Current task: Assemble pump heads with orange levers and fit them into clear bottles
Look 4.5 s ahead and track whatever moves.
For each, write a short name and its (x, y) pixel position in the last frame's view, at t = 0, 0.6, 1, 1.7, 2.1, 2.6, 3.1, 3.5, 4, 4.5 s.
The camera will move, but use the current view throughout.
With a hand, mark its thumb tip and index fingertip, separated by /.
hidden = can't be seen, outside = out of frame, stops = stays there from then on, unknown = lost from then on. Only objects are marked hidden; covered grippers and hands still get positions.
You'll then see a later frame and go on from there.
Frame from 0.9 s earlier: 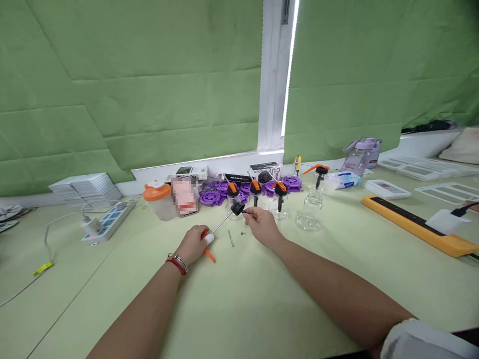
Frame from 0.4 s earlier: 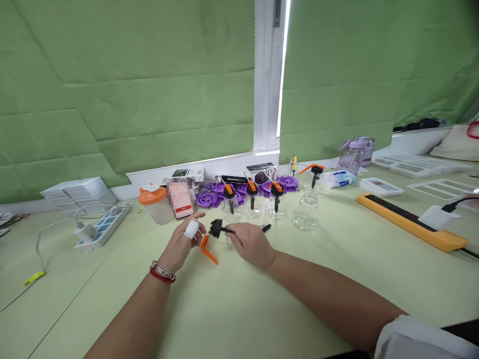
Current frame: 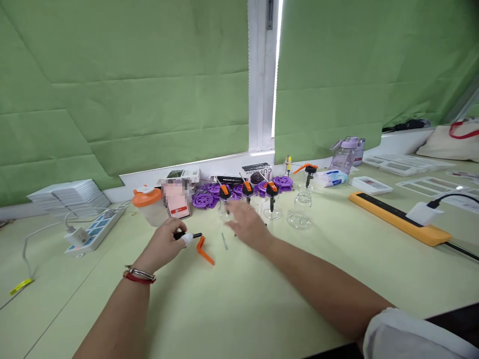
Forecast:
black pump head with metal spout: (180, 234) (175, 258) (168, 253) stops
clear spray bottle with orange-lever pump: (272, 201) (276, 196) (245, 209) (220, 278) (215, 279) (212, 281) (211, 279) (205, 281) (206, 279) (203, 271)
left hand: (189, 236)/(188, 234) (178, 259)/(182, 246) (217, 247)/(216, 214) (216, 255)/(229, 237) (208, 247)/(223, 234) (208, 246)/(223, 235) (207, 243)/(222, 234) (199, 237)/(219, 234) (202, 238)/(220, 235) (192, 233)/(211, 228)
right hand: (227, 222)/(225, 208) (267, 191)/(275, 178) (234, 221)/(243, 196) (238, 205)/(245, 221) (237, 213)/(237, 214) (236, 209)/(241, 223) (235, 217)/(237, 219) (236, 219)/(236, 216) (235, 216)/(237, 218) (245, 245)/(242, 251)

